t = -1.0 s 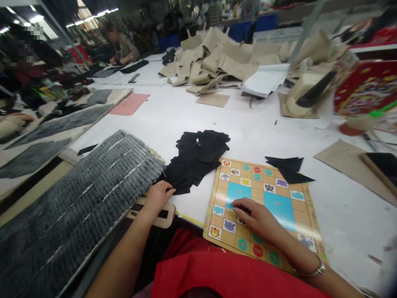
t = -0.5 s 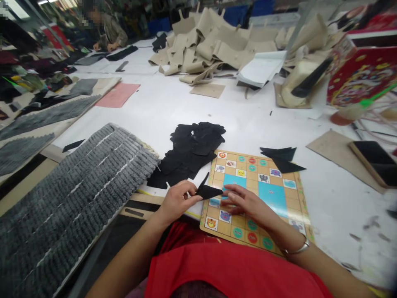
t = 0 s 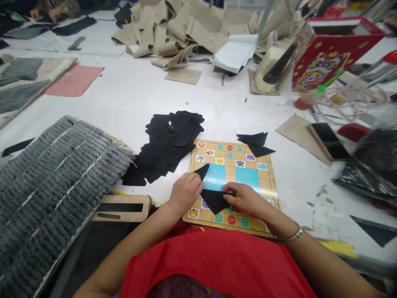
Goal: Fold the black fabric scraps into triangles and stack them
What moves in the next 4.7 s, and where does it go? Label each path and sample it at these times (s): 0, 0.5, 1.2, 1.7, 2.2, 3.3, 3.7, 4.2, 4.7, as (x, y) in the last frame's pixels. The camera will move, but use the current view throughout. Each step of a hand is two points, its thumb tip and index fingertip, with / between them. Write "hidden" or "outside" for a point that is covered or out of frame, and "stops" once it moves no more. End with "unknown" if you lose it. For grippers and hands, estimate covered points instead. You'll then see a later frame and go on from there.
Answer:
black fabric triangle: (215, 200) (213, 204) (211, 207) (211, 208) (206, 206) (214, 203) (216, 205) (216, 204) (212, 209)
left hand: (203, 184)/(200, 186) (204, 215)/(206, 205) (204, 214)/(203, 203) (207, 215)/(202, 194) (200, 210)/(200, 202) (221, 224)/(217, 201) (222, 226)/(219, 202) (222, 227)/(222, 204) (212, 203)/(208, 188)
right hand: (224, 196)/(223, 196) (217, 199)/(223, 204) (215, 206)/(208, 198) (213, 206)/(209, 200) (215, 207)/(207, 200) (232, 216)/(224, 208) (237, 211)/(229, 202) (234, 217)/(227, 205) (237, 212)/(226, 204)

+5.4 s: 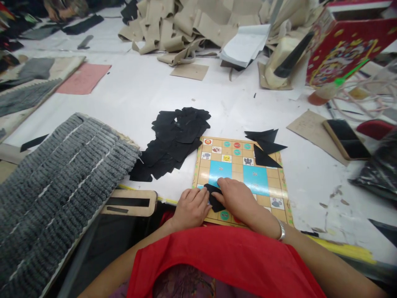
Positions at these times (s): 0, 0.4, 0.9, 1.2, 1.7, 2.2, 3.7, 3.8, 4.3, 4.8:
left hand: (209, 206)/(210, 193) (211, 207)/(209, 193) (213, 207)/(208, 188) (206, 201)/(201, 186) (209, 205)/(209, 192) (222, 214)/(217, 191) (218, 221)/(218, 211) (208, 209)/(210, 205) (208, 192)/(209, 193) (203, 218)/(206, 219)
right hand: (215, 192)/(219, 189) (217, 193)/(214, 190) (218, 199)/(211, 190) (217, 199)/(211, 191) (233, 206)/(223, 197) (239, 211)/(230, 203) (249, 211)/(239, 202) (248, 208)/(238, 200) (230, 204)/(229, 200) (238, 216)/(227, 208)

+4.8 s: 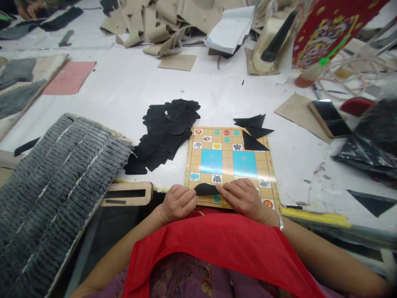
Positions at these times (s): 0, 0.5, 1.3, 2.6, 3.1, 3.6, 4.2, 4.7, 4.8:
black fabric triangle: (207, 190) (210, 188) (254, 143) stops
black fabric triangle: hidden hidden (172, 127) (203, 186) (201, 187) (204, 186) (208, 187) (214, 187) (212, 185)
left hand: (195, 200)/(198, 200) (195, 194)/(193, 198) (176, 131)/(178, 129) (199, 190)/(199, 181) (200, 190)/(196, 175) (198, 190)/(199, 182) (207, 196)/(204, 179) (218, 204)/(214, 183) (219, 206)/(218, 184)
right hand: (227, 195)/(216, 189) (225, 191)/(221, 188) (234, 167)/(231, 161) (205, 181)/(201, 178) (205, 186)/(200, 179) (212, 186)/(205, 181) (223, 193)/(216, 188) (227, 196)/(221, 190) (228, 197)/(221, 191)

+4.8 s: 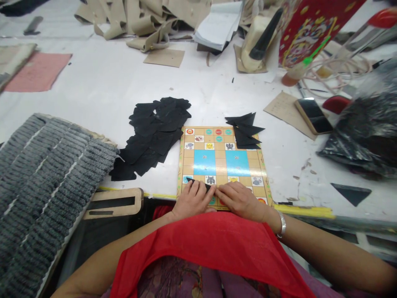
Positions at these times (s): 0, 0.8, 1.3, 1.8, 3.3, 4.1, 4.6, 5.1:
black fabric triangle: (206, 187) (207, 188) (210, 190) (217, 176) (251, 135) (247, 136) stops
black fabric triangle: hidden hidden hidden hidden (161, 118) (208, 184) (202, 185) (200, 187)
left hand: (214, 208)/(211, 185) (214, 210)/(213, 187) (216, 208)/(209, 188) (216, 203)/(213, 186) (166, 126)/(167, 129) (198, 197)/(203, 189) (197, 191)/(196, 179) (195, 190)/(194, 179)
right hand: (222, 199)/(215, 192) (228, 201)/(219, 192) (226, 195)/(219, 189) (244, 155)/(241, 149) (248, 144)/(249, 139) (207, 168)/(208, 170) (200, 178)/(202, 176) (203, 184)/(197, 177)

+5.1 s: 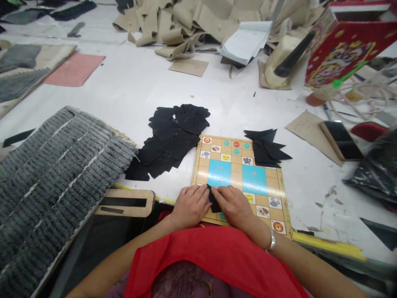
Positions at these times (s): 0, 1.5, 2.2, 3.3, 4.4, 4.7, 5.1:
black fabric triangle: (214, 200) (214, 200) (219, 199) (216, 191) (253, 163) stops
left hand: (210, 203)/(209, 191) (213, 209)/(211, 190) (224, 218)/(224, 197) (208, 163)/(210, 161) (202, 207)/(203, 199) stops
right hand: (218, 197)/(212, 189) (234, 209)/(224, 200) (242, 214)/(233, 205) (238, 203)/(234, 192) (215, 192)/(217, 184) (210, 196)/(214, 194) (207, 195)/(209, 193)

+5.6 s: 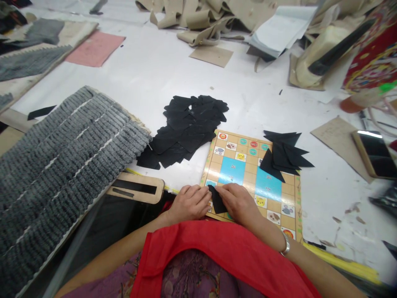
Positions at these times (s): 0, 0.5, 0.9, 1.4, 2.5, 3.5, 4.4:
black fabric triangle: (216, 199) (216, 202) (212, 201) (215, 200) (228, 203) (229, 205) (280, 160)
left hand: (209, 205)/(211, 194) (211, 205)/(211, 187) (203, 198)/(206, 189) (211, 207)/(212, 189) (229, 222)/(230, 202) (230, 225)/(229, 201) (193, 148)/(194, 149)
right hand: (222, 195)/(215, 189) (220, 201)/(214, 191) (215, 199)/(210, 191) (230, 208)/(221, 199) (247, 218)/(239, 209) (245, 218)/(236, 205) (285, 182)/(287, 173)

